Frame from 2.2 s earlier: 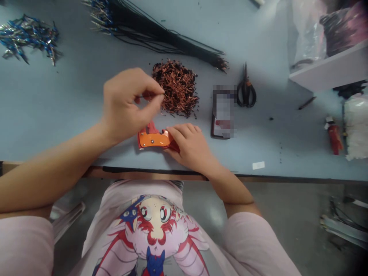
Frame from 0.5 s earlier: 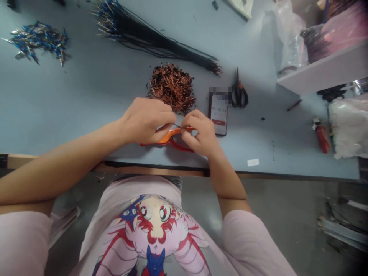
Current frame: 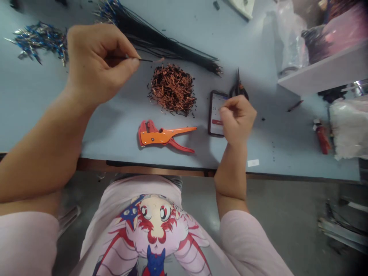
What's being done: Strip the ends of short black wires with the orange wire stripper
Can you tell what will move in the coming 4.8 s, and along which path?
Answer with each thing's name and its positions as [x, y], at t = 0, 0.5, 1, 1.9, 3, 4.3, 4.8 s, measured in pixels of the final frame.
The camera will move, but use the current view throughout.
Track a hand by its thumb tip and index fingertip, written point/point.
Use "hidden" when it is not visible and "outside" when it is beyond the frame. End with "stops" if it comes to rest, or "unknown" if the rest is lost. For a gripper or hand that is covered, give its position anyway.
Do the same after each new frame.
orange wire stripper: [163, 137] [163, 137] [163, 137] [163, 137] [192, 110] [189, 116] [190, 115]
short black wire: [143, 60] [154, 80] [155, 84] [152, 77] [172, 101] [178, 119] [178, 118]
left hand: [139, 63]/[142, 68] [153, 79]/[148, 82] [152, 87]/[152, 87] [147, 85]/[152, 80] [173, 102]/[169, 103] [179, 120]/[182, 121] [179, 120]/[181, 121]
right hand: [219, 111]/[216, 115] [195, 125]/[187, 124] [206, 116]/[197, 113] [189, 122]/[187, 118] [195, 116]/[180, 120] [193, 126]/[184, 132] [189, 124]/[185, 134]

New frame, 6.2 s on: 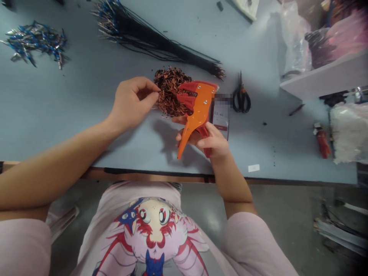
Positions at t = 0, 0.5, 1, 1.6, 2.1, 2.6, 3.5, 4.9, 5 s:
orange wire stripper: [197, 117] [192, 120] [188, 122] [191, 123] [193, 122] [202, 117] [162, 150] stops
short black wire: [160, 92] [166, 96] [168, 102] [169, 103] [169, 107] [162, 94] [180, 124] [143, 75] [144, 76]
left hand: [158, 95]/[158, 95] [162, 98]/[163, 101] [163, 105]/[167, 108] [163, 104]/[167, 108] [163, 108]/[165, 113] [160, 93]/[157, 99] [176, 122]/[172, 123] [148, 71]/[141, 73] [151, 74]/[141, 75]
right hand: [196, 145]/[184, 119] [184, 140]/[181, 123] [179, 142]/[175, 125] [179, 137]/[179, 131] [179, 135]/[189, 143] [196, 128]/[188, 125] [191, 127]/[188, 131] [168, 170]/[166, 141] [166, 162]/[165, 141]

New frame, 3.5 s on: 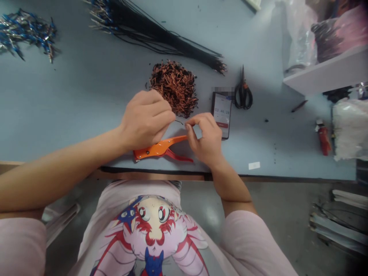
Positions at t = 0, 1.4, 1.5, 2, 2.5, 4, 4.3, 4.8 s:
orange wire stripper: [160, 149] [159, 148] [158, 148] [195, 110] [192, 117] [166, 146] [157, 150] [158, 150]
short black wire: [179, 121] [139, 69] [140, 70] [149, 70] [162, 94] [131, 49] [150, 93] [178, 122]
left hand: [174, 119]/[170, 121] [145, 65]/[137, 67] [148, 68]/[137, 70] [157, 72]/[147, 72] [165, 95]/[162, 96] [130, 53]/[127, 55] [156, 89]/[154, 92] [176, 122]/[172, 123]
right hand: [190, 124]/[187, 128] [166, 169]/[165, 138] [165, 160]/[164, 139] [196, 123]/[184, 118] [190, 131]/[178, 128] [167, 162]/[165, 141] [159, 159]/[161, 142] [189, 127]/[182, 125]

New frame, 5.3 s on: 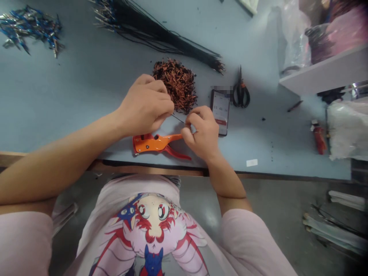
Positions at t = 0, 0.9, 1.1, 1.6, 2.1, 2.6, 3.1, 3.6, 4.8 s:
orange wire stripper: [159, 144] [159, 144] [160, 142] [188, 111] [195, 111] [196, 111] [197, 111] [196, 111] [157, 144]
short black wire: [178, 118] [147, 56] [145, 59] [150, 57] [169, 87] [173, 88] [172, 88] [169, 93] [176, 119]
left hand: [170, 114]/[167, 118] [158, 66]/[139, 65] [159, 68]/[137, 66] [160, 66]/[149, 66] [163, 89]/[166, 89] [162, 92]/[169, 89] [163, 92]/[168, 90] [164, 93]/[164, 97] [175, 118]/[174, 122]
right hand: [187, 126]/[185, 130] [165, 160]/[163, 133] [170, 148]/[164, 135] [192, 123]/[177, 122] [201, 117]/[181, 120] [197, 119]/[182, 122] [195, 118]/[184, 123] [196, 115]/[184, 125] [188, 120]/[181, 115]

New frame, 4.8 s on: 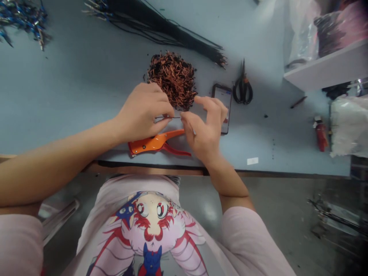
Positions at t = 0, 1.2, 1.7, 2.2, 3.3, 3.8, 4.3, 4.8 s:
orange wire stripper: [155, 143] [155, 143] [155, 143] [191, 100] [191, 101] [191, 105] [190, 110] [192, 113]
short black wire: [175, 117] [150, 83] [152, 53] [130, 26] [170, 90] [176, 100] [175, 107] [178, 111]
left hand: [173, 117]/[172, 121] [147, 83]/[147, 81] [150, 69]/[143, 69] [146, 41]/[128, 40] [172, 94]/[169, 97] [173, 102]/[173, 103] [175, 108]/[179, 109] [182, 112]/[181, 111]
right hand: [187, 118]/[180, 113] [198, 115]/[197, 117] [161, 162]/[166, 135] [194, 125]/[187, 111] [194, 111]/[179, 110] [193, 115]/[175, 115] [193, 116]/[171, 123] [199, 123]/[177, 128]

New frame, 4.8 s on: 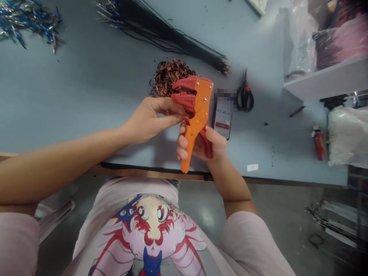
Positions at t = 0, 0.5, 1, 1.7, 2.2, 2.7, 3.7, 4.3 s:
orange wire stripper: [197, 120] [196, 120] [195, 120] [200, 105] [205, 101] [221, 95] [196, 108] [195, 111]
left hand: [188, 118]/[186, 117] [182, 117]/[186, 116] [183, 119]/[187, 117] [158, 100]/[157, 99] [187, 174]/[183, 172] [182, 133]/[177, 132] [170, 79]/[167, 81] [172, 103]/[173, 104]
right hand: [204, 130]/[182, 133] [201, 128]/[181, 133] [197, 124]/[186, 136] [204, 109]/[194, 116] [219, 97]/[208, 111] [238, 94]/[225, 109] [200, 120]/[196, 114] [192, 124]/[191, 117]

